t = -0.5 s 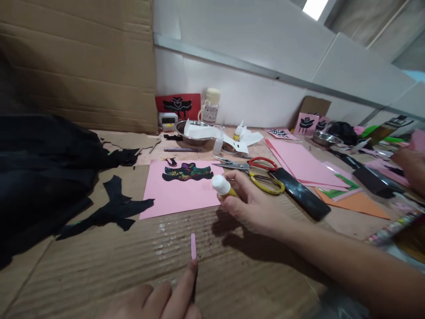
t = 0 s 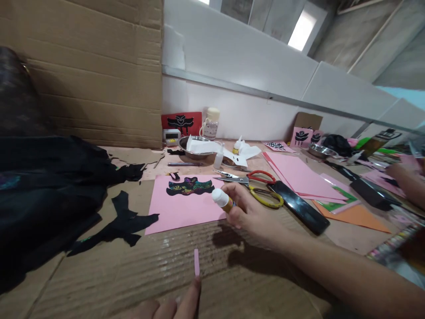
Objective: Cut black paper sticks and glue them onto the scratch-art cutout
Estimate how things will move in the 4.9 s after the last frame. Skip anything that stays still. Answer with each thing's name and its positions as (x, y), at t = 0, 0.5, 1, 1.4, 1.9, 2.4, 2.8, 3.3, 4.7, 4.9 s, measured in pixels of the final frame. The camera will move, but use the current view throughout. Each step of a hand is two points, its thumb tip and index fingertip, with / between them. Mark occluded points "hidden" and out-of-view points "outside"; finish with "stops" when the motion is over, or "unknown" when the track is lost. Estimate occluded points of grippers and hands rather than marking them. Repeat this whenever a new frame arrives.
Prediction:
yellow glue stick: (226, 203) (231, 204) (225, 210) (224, 201) (230, 195) (227, 198) (224, 200) (224, 203) (240, 214) (254, 196)
yellow glue stick cap: (218, 197) (218, 197) (218, 197) (213, 199) (208, 201) (201, 203) (198, 203) (198, 203) (234, 211) (252, 188)
thin black paper strip with pink back: hidden (197, 240) (197, 206) (194, 186) (212, 156) (191, 152) (192, 158) (193, 160) (212, 176) (206, 171)
right hand: (220, 207)/(218, 199) (229, 195)/(225, 208) (225, 194)/(223, 219) (213, 220)/(219, 201) (218, 205)/(227, 200) (224, 196)/(223, 203) (220, 198)/(222, 203) (221, 197)/(222, 211) (220, 214)/(237, 225) (248, 182)/(250, 203)

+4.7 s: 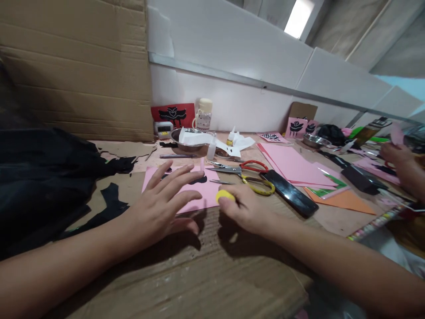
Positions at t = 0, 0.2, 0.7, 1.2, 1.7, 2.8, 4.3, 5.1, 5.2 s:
yellow glue stick: (230, 200) (244, 183) (235, 146) (228, 153) stops
yellow glue stick cap: (223, 197) (242, 175) (236, 136) (230, 145) stops
thin black paper strip with pink back: (202, 165) (196, 160) (196, 166) (193, 175) (189, 184) (195, 170) (187, 181) stops
left hand: (202, 225)/(198, 200) (198, 212)/(196, 190) (200, 211)/(194, 197) (188, 183)/(187, 179) (186, 177)/(183, 173) (190, 218)/(199, 181) (182, 177)/(177, 189) stops
right hand: (209, 200)/(227, 211) (237, 168)/(240, 189) (225, 138)/(227, 135) (226, 142)/(229, 138) (203, 179)/(198, 179) (201, 178)/(196, 180) (188, 183)/(192, 183) (192, 184)/(194, 182) (193, 179)/(193, 180)

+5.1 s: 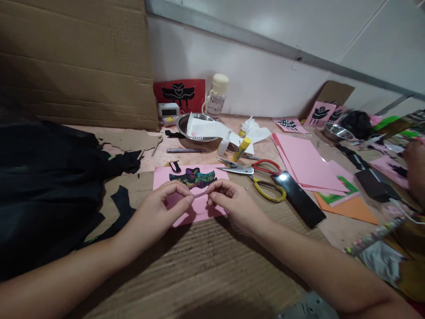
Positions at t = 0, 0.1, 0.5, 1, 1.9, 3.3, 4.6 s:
thin black paper strip with pink back: (201, 194) (200, 192) (201, 190) (202, 196) (205, 204) (200, 199) (201, 202)
pink sheet with scratch-art cutout: (195, 194) (195, 194) (195, 194) (195, 194) (196, 198) (191, 207) (194, 206)
left hand: (195, 195)/(190, 204) (195, 194)/(189, 201) (194, 193)/(190, 199) (197, 198)/(197, 203) (183, 217)/(168, 178) (164, 184)/(171, 169) (186, 221)/(200, 202)
right hand: (205, 198)/(207, 194) (206, 192)/(205, 190) (209, 188)/(207, 186) (208, 191)/(205, 195) (219, 214)/(209, 211) (206, 210)/(201, 207) (208, 207)/(201, 207)

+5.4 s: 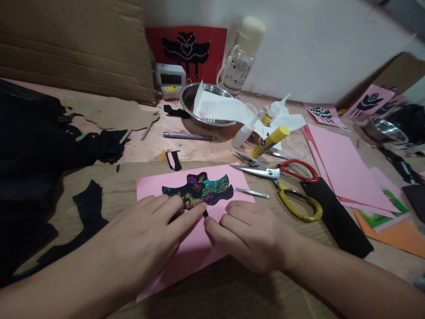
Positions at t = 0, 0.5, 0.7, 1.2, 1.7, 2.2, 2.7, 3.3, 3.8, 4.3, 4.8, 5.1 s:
left hand: (169, 227)/(203, 210) (170, 227)/(203, 209) (173, 224)/(204, 208) (173, 224)/(204, 212) (178, 219)/(202, 210) (183, 216)/(202, 204) (182, 211)/(183, 200) unknown
right hand: (218, 231)/(205, 225) (216, 231)/(210, 232) (216, 229)/(211, 232) (221, 245)/(208, 234) (226, 251)/(210, 241) (214, 253)/(202, 233) (218, 248)/(207, 232) (224, 217)/(234, 213) (240, 219)/(249, 230) (239, 216)/(247, 228) (240, 212)/(247, 219) (283, 183)/(265, 166)

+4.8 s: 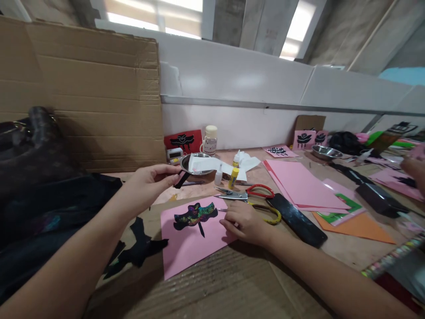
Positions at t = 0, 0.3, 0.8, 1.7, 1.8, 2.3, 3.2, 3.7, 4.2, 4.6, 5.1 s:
small black and pink paper scrap: (182, 178) (171, 179) (155, 173) (204, 197) (198, 191) (198, 190) (180, 174) (164, 167) (93, 141) (107, 154) (112, 157)
scissors with red and yellow handles: (245, 197) (244, 196) (244, 194) (247, 148) (233, 159) (217, 167) (220, 164) (212, 175) (192, 194) (188, 195) (193, 197)
left hand: (185, 176)/(184, 173) (175, 174)/(172, 175) (173, 172)/(169, 176) (212, 192)/(201, 203) (207, 188)/(197, 199) (203, 191)/(200, 200) (190, 178)/(182, 186) (183, 174)/(181, 177) (136, 151)/(134, 165) (150, 162)/(143, 173) (156, 164)/(146, 175)
right hand: (219, 219)/(228, 227) (249, 200)/(235, 192) (255, 204)/(241, 190) (220, 175)/(220, 151) (212, 187)/(210, 166) (196, 188)/(200, 173) (193, 194)/(200, 179) (187, 204)/(192, 185) (180, 237)/(177, 209) (177, 242)/(180, 211) (176, 239)/(177, 212)

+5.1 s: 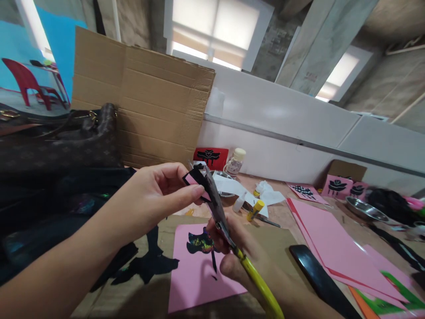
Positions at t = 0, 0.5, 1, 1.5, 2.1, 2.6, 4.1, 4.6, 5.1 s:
left hand: (212, 189)/(196, 196) (211, 192)/(196, 199) (209, 194)/(197, 198) (217, 195)/(214, 192) (209, 192)/(204, 199) (208, 191)/(204, 199) (204, 189)/(195, 197) (203, 192)/(194, 201) (202, 194)/(192, 203)
right hand: (201, 273)/(205, 238) (202, 265)/(210, 242) (209, 265)/(213, 244) (218, 253)/(211, 239) (214, 255)/(206, 240) (216, 260)/(207, 244) (197, 261)/(203, 244) (206, 264)/(202, 243) (204, 262)/(199, 242)

